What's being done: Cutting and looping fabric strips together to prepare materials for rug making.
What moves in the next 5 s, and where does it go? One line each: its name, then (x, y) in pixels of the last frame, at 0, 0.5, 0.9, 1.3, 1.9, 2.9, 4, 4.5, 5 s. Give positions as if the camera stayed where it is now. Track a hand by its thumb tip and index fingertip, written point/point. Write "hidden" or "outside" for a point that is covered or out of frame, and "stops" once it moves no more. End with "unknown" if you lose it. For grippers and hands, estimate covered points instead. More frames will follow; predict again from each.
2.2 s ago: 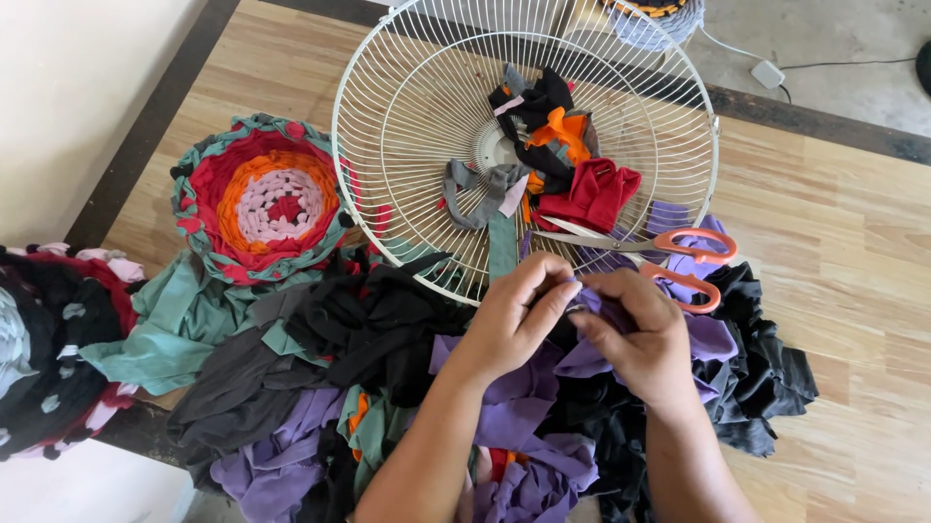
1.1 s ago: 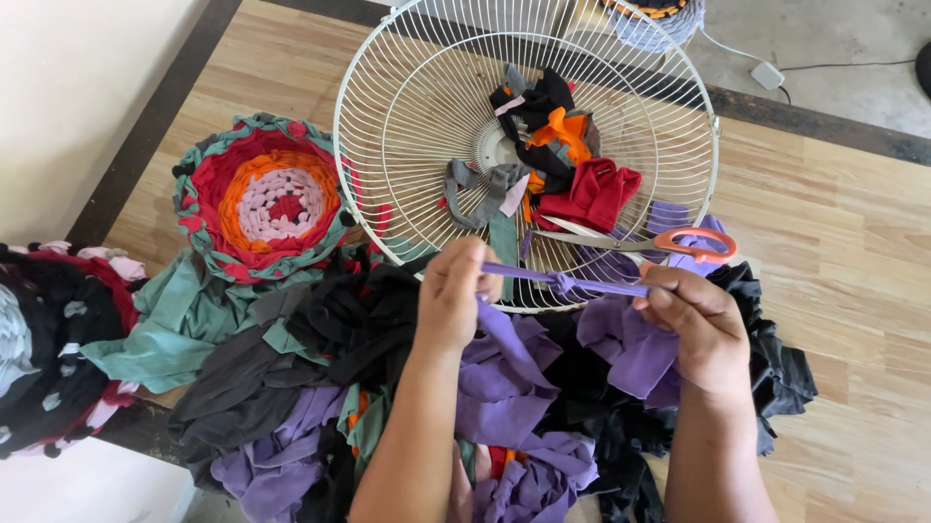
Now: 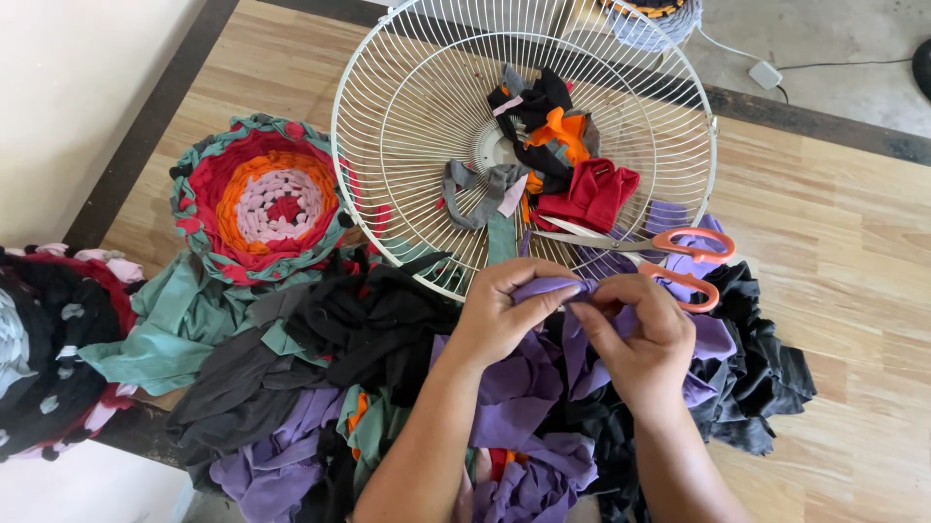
knotted purple fabric strip: (576, 289) (580, 291) (577, 292) (569, 283) (578, 294) (577, 288) (556, 284) (593, 298) (591, 314)
left hand: (571, 296)/(573, 282) (561, 286)/(571, 280) (565, 287)/(569, 274) (556, 278)/(558, 268) (576, 292)/(573, 281) (560, 284)/(561, 273) (495, 252)/(518, 266) (592, 328)/(591, 313) (600, 353)/(597, 320)
right hand: (575, 310)/(602, 300) (615, 301)/(607, 294) (611, 295)/(599, 287) (594, 302)/(593, 288) (590, 314)/(591, 291) (601, 307)/(593, 294) (612, 335)/(602, 317) (626, 314)/(622, 291) (642, 305)/(633, 287)

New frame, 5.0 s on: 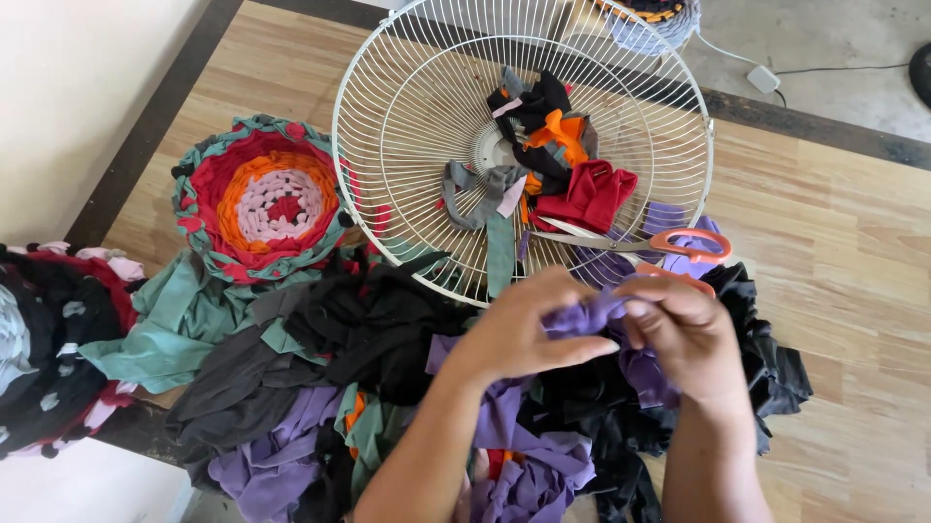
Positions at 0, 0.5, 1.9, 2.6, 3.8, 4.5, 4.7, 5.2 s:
knotted purple fabric strip: (591, 312) (557, 296) (567, 303) (594, 310) (536, 303) (530, 296) (530, 306) (542, 303)
left hand: (599, 351)/(596, 319) (445, 248)/(461, 235) (500, 262)/(506, 266) (573, 307)/(565, 290) (417, 242)/(435, 267) (463, 228)/(489, 229) (417, 228)/(444, 241) (521, 274)/(548, 269)
right hand: (641, 303)/(632, 286) (697, 298)/(686, 273) (763, 266)/(748, 282) (662, 298)/(669, 286) (685, 320)/(671, 323) (603, 339)/(597, 339) (669, 324)/(660, 312) (645, 332)/(633, 316)

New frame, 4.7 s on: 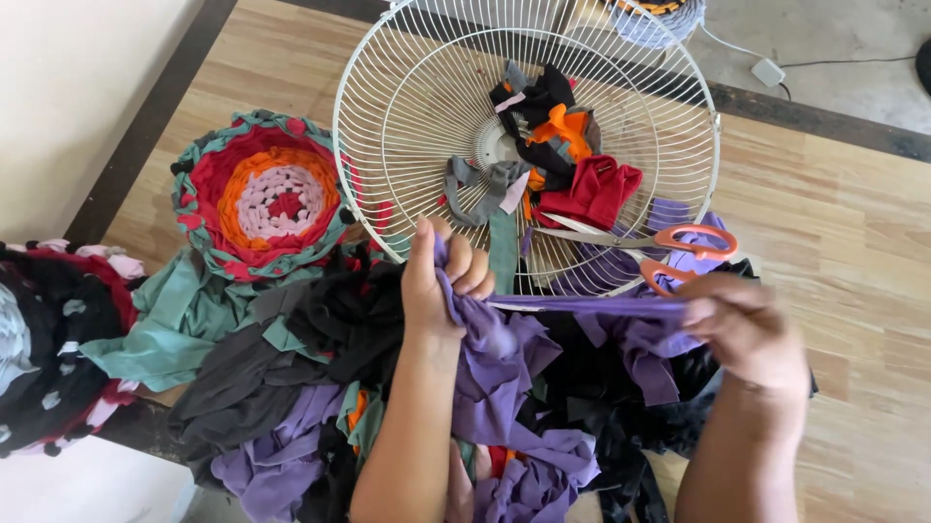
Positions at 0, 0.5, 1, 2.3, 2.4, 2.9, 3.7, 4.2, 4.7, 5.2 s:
knotted purple fabric strip: (531, 304) (543, 300) (596, 293) (553, 278) (554, 285) (554, 284) (607, 337) (617, 298) (605, 311) (614, 302)
left hand: (417, 225)/(445, 238) (522, 272)/(550, 266) (535, 273)/(549, 252) (504, 267)/(521, 268) (511, 270)/(523, 269) (510, 264)/(511, 260) (562, 346)/(570, 327) (620, 323)/(609, 288) (603, 300)/(603, 288) (603, 299)/(602, 279)
right hand: (672, 322)/(662, 309) (648, 330)/(635, 313) (829, 285)/(806, 305) (606, 309)/(587, 291) (606, 311)/(584, 289) (594, 320)/(574, 301) (676, 306)/(677, 292) (625, 306)/(638, 292) (628, 314)/(635, 292) (628, 300)/(645, 287)

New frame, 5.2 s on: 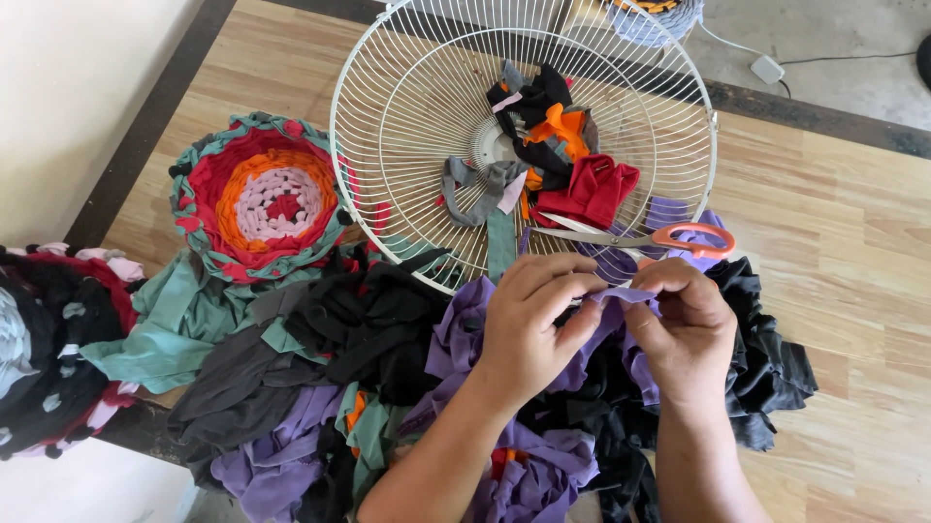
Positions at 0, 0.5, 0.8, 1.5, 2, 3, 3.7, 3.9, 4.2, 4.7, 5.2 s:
knotted purple fabric strip: (611, 305) (613, 294) (605, 299) (571, 300) (603, 300) (578, 325) (538, 330) (540, 349) (494, 356) (490, 354) (491, 344)
wide purple fabric strip: hidden hidden hidden hidden hidden hidden (603, 318) (615, 324) (635, 321) (630, 310) (507, 275)
left hand: (600, 302)/(598, 282) (601, 302)/(598, 285) (617, 315)/(598, 291) (560, 273)/(565, 260) (607, 304)/(602, 293) (588, 301)/(591, 290) (553, 283)/(568, 279) (587, 301)/(588, 268) (597, 318)/(606, 296) (600, 342)/(602, 298) (440, 245)/(464, 245)
right hand: (626, 302)/(643, 289) (614, 305)/(626, 294) (642, 309)/(623, 306) (581, 330)/(586, 319) (622, 306)/(627, 291) (666, 304)/(666, 284) (607, 332)/(608, 312) (644, 330)/(634, 314) (626, 328)/(634, 308) (623, 334)/(634, 321) (628, 330)/(626, 304)

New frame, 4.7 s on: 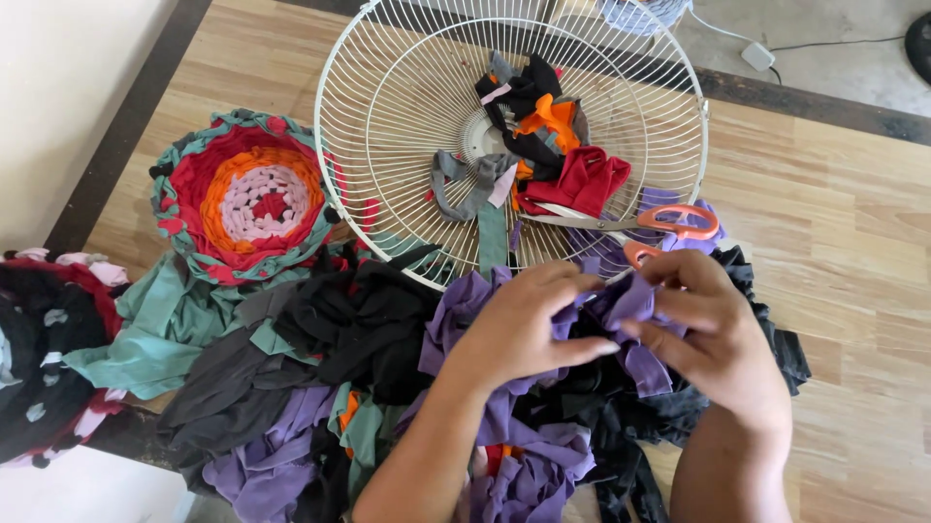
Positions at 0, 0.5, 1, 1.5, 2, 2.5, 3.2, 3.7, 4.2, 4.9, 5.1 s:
knotted purple fabric strip: (487, 349) (488, 339) (477, 328) (491, 354) (486, 341) (494, 348) (485, 323) (566, 293) (546, 344) (582, 292) (575, 278)
wide purple fabric strip: (628, 302) (503, 269) (574, 301) (520, 259) (500, 249) (498, 266) (601, 334) (607, 342) (600, 325) (618, 318) (618, 304)
left hand: (599, 336)/(600, 291) (435, 240)/(459, 239) (582, 338)/(581, 299) (482, 242)/(479, 226) (407, 218)/(401, 206) (428, 221)/(429, 207) (604, 380)/(605, 327) (578, 296)/(575, 253) (592, 318)/(601, 249) (575, 297)/(580, 295) (568, 284)/(585, 274)
right hand: (621, 327)/(632, 314) (626, 323)/(624, 297) (633, 330)/(635, 299) (635, 287)/(617, 278) (630, 328)/(629, 300) (671, 291)/(649, 276) (615, 341)/(609, 316) (652, 333)/(652, 305) (624, 307)/(624, 289) (663, 294)/(641, 257) (658, 291)/(660, 232)

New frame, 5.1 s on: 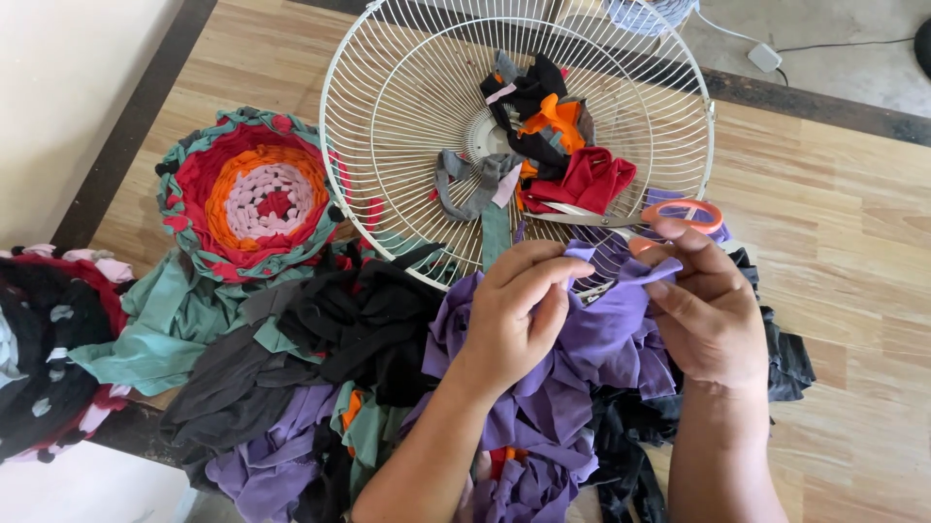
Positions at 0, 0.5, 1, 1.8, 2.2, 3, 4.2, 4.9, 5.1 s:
orange-handled scissors: (637, 222) (637, 222) (637, 222) (637, 222) (637, 222) (637, 222) (634, 291) (626, 296) (624, 295)
knotted purple fabric strip: (575, 276) (592, 270) (580, 269) (600, 309) (608, 319) (598, 322) (529, 280) (533, 290) (533, 291)
wide purple fabric strip: (618, 302) (620, 290) (602, 295) (614, 320) (617, 320) (604, 332) (542, 296) (546, 308) (546, 308)
left hand: (567, 283)/(585, 272) (590, 301)/(596, 277) (577, 282)/(578, 267) (591, 328)/(599, 331) (598, 331)/(599, 320) (605, 331)/(599, 312) (525, 259)/(528, 250) (537, 273)/(536, 268) (537, 270)/(533, 268)
right hand: (658, 290)/(660, 230) (624, 280)/(638, 275) (633, 298)/(630, 281) (639, 284)/(637, 271) (639, 304)/(637, 293) (628, 310)/(622, 302) (663, 357)/(650, 276) (664, 354)/(641, 279) (659, 352)/(641, 279)

